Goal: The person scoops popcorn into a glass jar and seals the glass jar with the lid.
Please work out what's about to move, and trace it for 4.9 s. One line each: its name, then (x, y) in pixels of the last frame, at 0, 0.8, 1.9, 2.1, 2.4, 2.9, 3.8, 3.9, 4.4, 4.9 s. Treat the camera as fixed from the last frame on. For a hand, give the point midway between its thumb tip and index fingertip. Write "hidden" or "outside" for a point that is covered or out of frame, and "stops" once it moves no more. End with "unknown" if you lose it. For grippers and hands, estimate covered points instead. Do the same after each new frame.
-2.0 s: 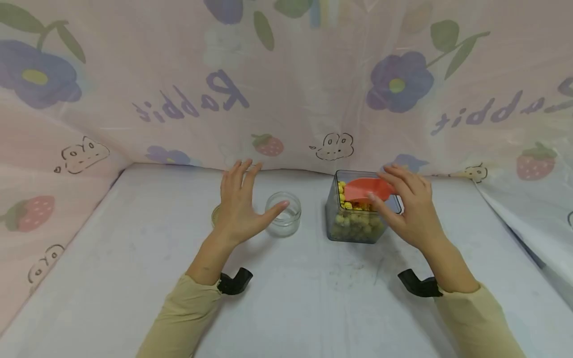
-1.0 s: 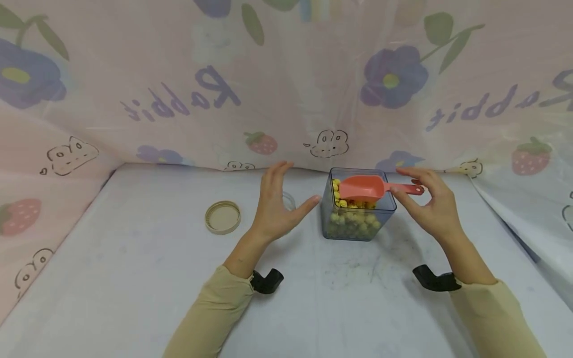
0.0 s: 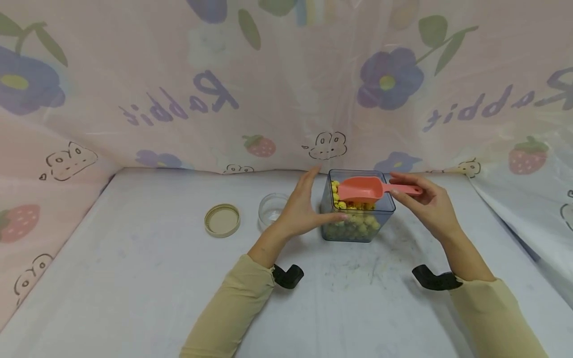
pink plastic scoop: (370, 189) (370, 189) (378, 187) (379, 184) (383, 182) (383, 176) (366, 184) (367, 185) (369, 185) (375, 183)
right hand: (397, 186) (399, 188) (407, 187) (410, 184) (414, 180) (407, 171) (384, 181) (385, 183) (389, 185) (400, 183)

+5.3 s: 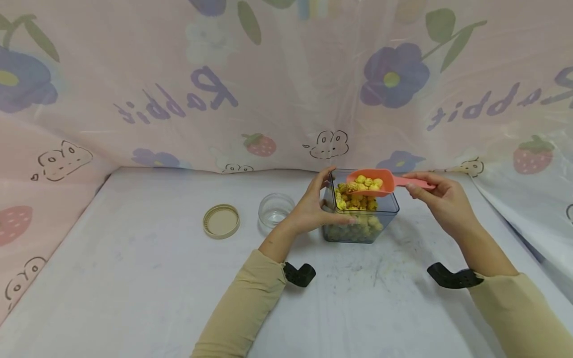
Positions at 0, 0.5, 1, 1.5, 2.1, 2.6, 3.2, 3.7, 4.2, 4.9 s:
pink plastic scoop: (382, 182) (377, 184) (375, 192) (369, 198) (358, 207) (338, 213) (323, 219) (314, 219) (310, 217) (308, 213)
scoopful of yellow popcorn: (364, 184) (359, 185) (356, 190) (349, 197) (336, 206) (318, 209) (305, 214) (295, 216) (293, 215) (288, 212)
left hand: (349, 191) (348, 190) (346, 192) (336, 195) (314, 197) (296, 201) (286, 209) (281, 212) stops
right hand: (409, 184) (405, 186) (404, 194) (399, 202) (387, 213) (366, 222) (347, 232) (333, 233) (329, 228) (325, 220)

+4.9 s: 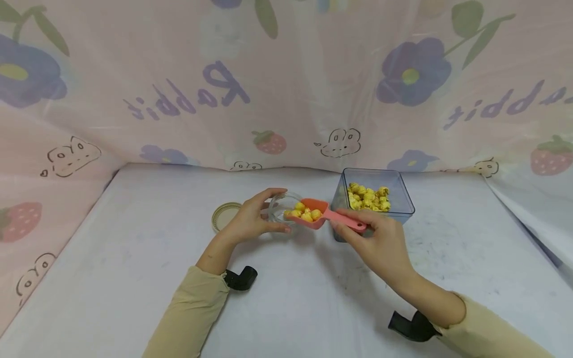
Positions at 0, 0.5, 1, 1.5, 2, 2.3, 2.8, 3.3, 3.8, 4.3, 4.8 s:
pink plastic scoop: (321, 214) (320, 213) (320, 215) (323, 216) (325, 212) (334, 207) (343, 202) (360, 194) (374, 189) (389, 187) (398, 188)
scoopful of yellow popcorn: (303, 213) (290, 216) stops
left hand: (290, 211) (290, 211) (290, 211) (290, 211) (291, 210) (292, 209) (304, 199) (318, 195) (328, 194) (337, 194) (351, 194)
right hand: (339, 221) (338, 218) (341, 221) (344, 224) (350, 222) (360, 219) (375, 212) (394, 202) (407, 198) (422, 194) (432, 194)

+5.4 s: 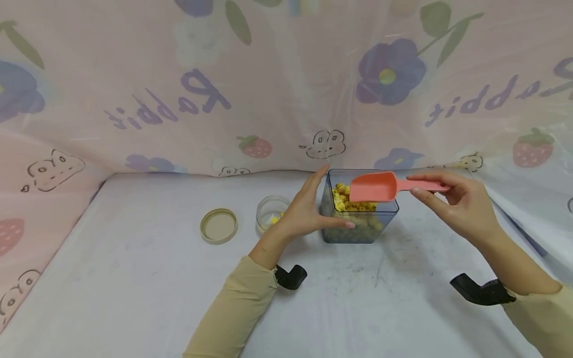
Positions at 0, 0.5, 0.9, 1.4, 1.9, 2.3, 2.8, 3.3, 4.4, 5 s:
pink plastic scoop: (386, 186) (389, 186) (388, 188) (385, 187) (376, 189) (374, 194) (373, 197) (376, 197) (381, 191) (380, 191)
scoopful of yellow popcorn: hidden hidden hidden hidden hidden (349, 204) (350, 203) (352, 200) (361, 189) (360, 188)
right hand: (417, 188) (419, 186) (414, 183) (407, 182) (395, 185) (392, 192) (393, 197) (398, 197) (409, 194) (409, 194)

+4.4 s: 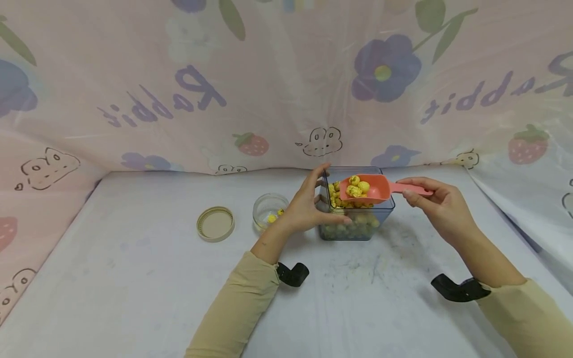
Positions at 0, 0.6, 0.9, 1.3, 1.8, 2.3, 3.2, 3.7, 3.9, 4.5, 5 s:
pink plastic scoop: (377, 188) (375, 188) (373, 187) (369, 188) (365, 189) (357, 193) (331, 207) (319, 209) (314, 211) (308, 215) (306, 214)
scoopful of yellow popcorn: (357, 186) (356, 185) (352, 185) (348, 184) (343, 184) (333, 186) (309, 202) (299, 204) (294, 207) (290, 210) (289, 209)
left hand: (344, 190) (343, 190) (343, 190) (339, 189) (327, 189) (306, 195) (278, 206) (271, 210) stops
right hand: (405, 191) (405, 191) (403, 191) (400, 190) (396, 190) (387, 196) (362, 213) (349, 216) (341, 218) (333, 224) (327, 222)

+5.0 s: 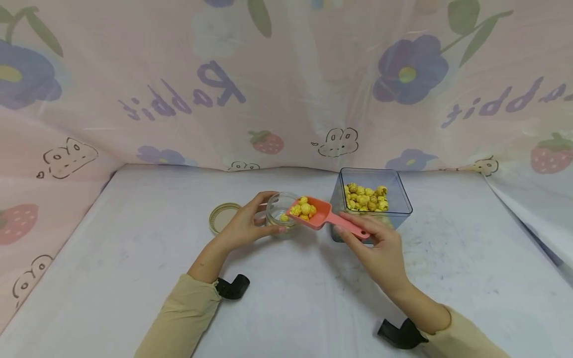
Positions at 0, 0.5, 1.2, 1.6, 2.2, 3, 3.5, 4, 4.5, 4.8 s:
pink plastic scoop: (321, 215) (321, 214) (319, 211) (320, 211) (321, 213) (325, 211) (332, 206) (345, 199) (363, 188) (372, 186)
scoopful of yellow popcorn: (303, 209) (302, 210) (285, 213) (285, 213) (285, 213) (285, 213) (285, 213) (285, 213) (285, 213) hidden
left hand: (284, 213) (284, 213) (283, 213) (284, 213) (284, 213) (283, 211) (286, 207) (299, 202) (316, 197) (326, 195)
right hand: (343, 224) (339, 223) (338, 217) (339, 215) (341, 222) (347, 223) (358, 219) (376, 211) (391, 201) (401, 198)

